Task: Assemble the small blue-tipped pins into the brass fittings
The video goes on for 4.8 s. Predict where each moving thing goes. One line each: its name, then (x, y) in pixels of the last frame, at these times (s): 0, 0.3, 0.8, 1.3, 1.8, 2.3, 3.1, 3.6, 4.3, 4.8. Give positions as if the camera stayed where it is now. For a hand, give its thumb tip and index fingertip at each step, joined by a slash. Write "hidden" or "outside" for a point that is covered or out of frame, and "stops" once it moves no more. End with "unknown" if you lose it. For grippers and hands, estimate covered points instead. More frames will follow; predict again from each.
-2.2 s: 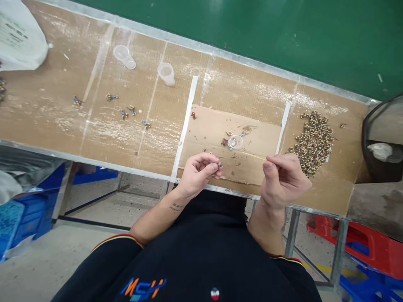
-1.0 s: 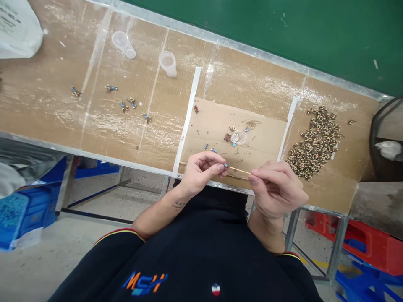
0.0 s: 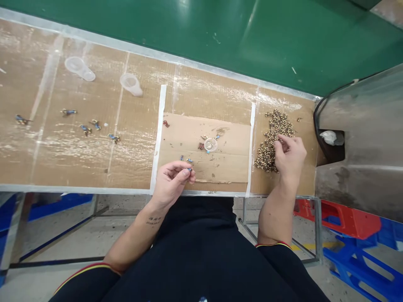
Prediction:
small blue-tipped pin: (190, 169) (190, 171) (201, 174) (203, 179) (205, 180) (206, 181) (207, 181) (208, 183) (206, 184) (206, 187)
brass fitting: hidden (265, 132) (242, 171) (214, 179) (211, 181) (209, 181) (210, 181) (210, 183) stops
left hand: (192, 170)/(190, 169) (192, 172)/(189, 170) (203, 173)/(200, 173) (203, 179)/(204, 177) (206, 182)/(207, 180) (205, 181)/(204, 178) (208, 181)/(209, 180) (205, 182)/(210, 185) (203, 184)/(208, 186) (203, 186)/(207, 190)
right hand: (275, 140)/(275, 135) (265, 134)/(262, 133) (239, 170)/(240, 169) (215, 180)/(216, 181) (212, 181)/(217, 172) (211, 181)/(216, 172) (212, 182)/(216, 171) (212, 183)/(212, 180) (211, 185)/(211, 185) (210, 186)/(210, 188)

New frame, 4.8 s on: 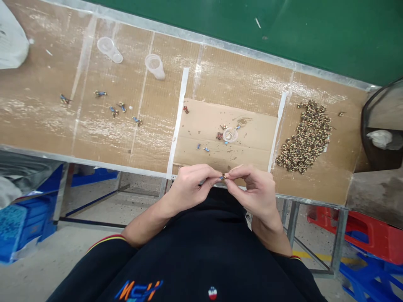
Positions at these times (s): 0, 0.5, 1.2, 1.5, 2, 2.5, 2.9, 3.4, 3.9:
left hand: (219, 177)/(224, 181) (223, 176)/(224, 178) (225, 174)/(226, 173) (226, 176)/(226, 177) (226, 180)/(226, 181) (227, 181)/(226, 183) (224, 172)/(223, 177) (226, 177)/(226, 175) (224, 177)/(227, 179)
right hand: (227, 178)/(226, 179) (225, 178)/(230, 165) (228, 171)/(224, 171) (228, 174)/(225, 173) (227, 179)/(224, 177) (228, 181)/(224, 178) (233, 173)/(230, 164) (228, 172)/(223, 171) (226, 176)/(221, 177)

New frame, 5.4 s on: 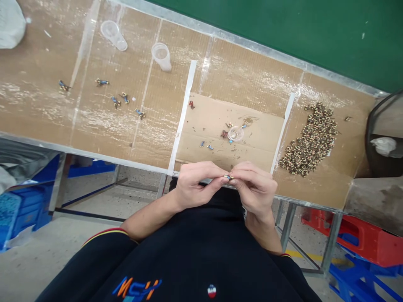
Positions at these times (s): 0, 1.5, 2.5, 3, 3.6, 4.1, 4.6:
thin wooden stick: hidden hidden (237, 136) (236, 135) (240, 134) (269, 146) (252, 167)
small blue-tipped pin: (229, 177) (122, 94) stops
brass fitting: (231, 177) (125, 94) stops
small blue-tipped pin: (203, 143) (203, 143) (199, 147) (199, 145) (194, 143) (207, 148) (224, 163)
left hand: (229, 178)/(230, 180) (185, 149)/(198, 145) (203, 145)/(196, 147) (201, 148)/(195, 145) (196, 149)/(189, 144) (207, 149)/(209, 143) (224, 165)/(222, 161)
right hand: (227, 177)/(225, 179) (260, 127)/(257, 120) (236, 136)/(237, 140) (237, 132)/(237, 139) (246, 131)/(246, 137) (287, 147)/(286, 155) (269, 163)/(269, 176)

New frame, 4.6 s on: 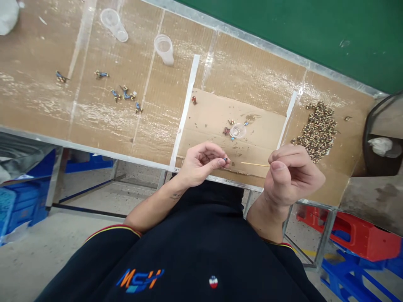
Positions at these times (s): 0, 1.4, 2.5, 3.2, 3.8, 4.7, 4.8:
thin wooden stick: (255, 164) (238, 171) (255, 137) (242, 132) (255, 154) (238, 165) (236, 167)
small blue-tipped pin: (226, 159) (226, 167) (219, 164) (215, 157) (221, 155) (226, 162) (226, 162)
left hand: (227, 161)/(224, 157) (227, 167)/(227, 168) (219, 165)/(219, 164) (215, 157)/(215, 156) (220, 154)/(221, 155) (226, 161)/(225, 162) (226, 161)/(226, 163)
right hand: (272, 159)/(271, 172) (245, 165)/(249, 180) (264, 135)/(267, 144) (246, 130)/(245, 134) (266, 153)/(266, 158) (245, 161)/(246, 172) (244, 164)/(245, 173)

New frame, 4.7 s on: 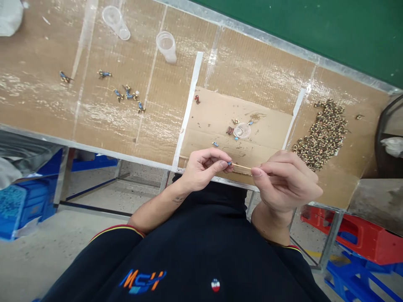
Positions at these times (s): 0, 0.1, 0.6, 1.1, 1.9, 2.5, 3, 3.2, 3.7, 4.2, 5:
thin wooden stick: (242, 167) (241, 169) (267, 146) (248, 141) hidden hidden hidden hidden hidden hidden hidden
small blue-tipped pin: (230, 164) (230, 164) (227, 164) (208, 155) (207, 158) (217, 167) (221, 185) (213, 189) (188, 177) (202, 175) (229, 169)
brass fitting: hidden hidden hidden hidden hidden hidden hidden (316, 141) (326, 136) (324, 137) (324, 128)
left hand: (230, 162)/(229, 163) (231, 162)/(230, 164) (227, 162)/(226, 163) (211, 155)/(207, 154) (212, 161)/(203, 155) (222, 169)/(214, 162) (227, 190)/(219, 180) (217, 193)/(211, 183) (190, 182)/(185, 171) (204, 175)/(197, 168) (233, 169)/(227, 167)
right hand: (250, 163)/(251, 174) (250, 165)/(250, 175) (280, 142)/(277, 151) (261, 141)/(264, 131) (302, 139)/(297, 142) (310, 138)/(306, 141) (323, 138)/(318, 141) (316, 141)/(312, 144) (321, 143)/(321, 132) (324, 142)/(322, 133) (321, 132)/(314, 128)

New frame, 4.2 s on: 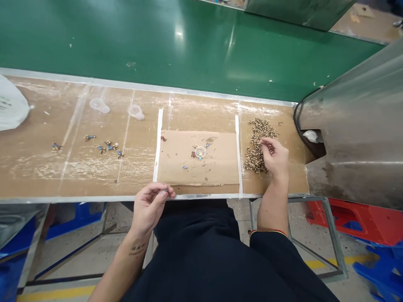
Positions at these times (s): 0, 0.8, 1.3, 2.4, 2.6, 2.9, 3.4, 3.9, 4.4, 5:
small blue-tipped pin: (169, 192) (192, 182) (189, 181) (199, 186) (199, 186) (199, 188) (199, 192) (200, 196) (198, 190) (200, 185)
brass fitting: (261, 142) (258, 136) (259, 143) (202, 185) (202, 186) (202, 188) (199, 192) (201, 196) (202, 190) (203, 184)
left hand: (169, 191)/(166, 188) (194, 181)/(192, 181) (191, 179)/(190, 180) (199, 188)/(198, 188) (198, 188)/(198, 188) (200, 189)/(199, 190) (201, 192)/(197, 194) (204, 196)/(197, 198) (200, 191)/(197, 193) (202, 188)/(202, 185)
right hand: (262, 145)/(259, 139) (258, 139)/(253, 137) (262, 144)/(257, 145) (205, 187)/(203, 183) (204, 189)/(202, 186) (206, 190)/(202, 191) (208, 196)/(203, 201) (208, 199)/(204, 204) (208, 195)/(209, 182) (204, 185)/(199, 187)

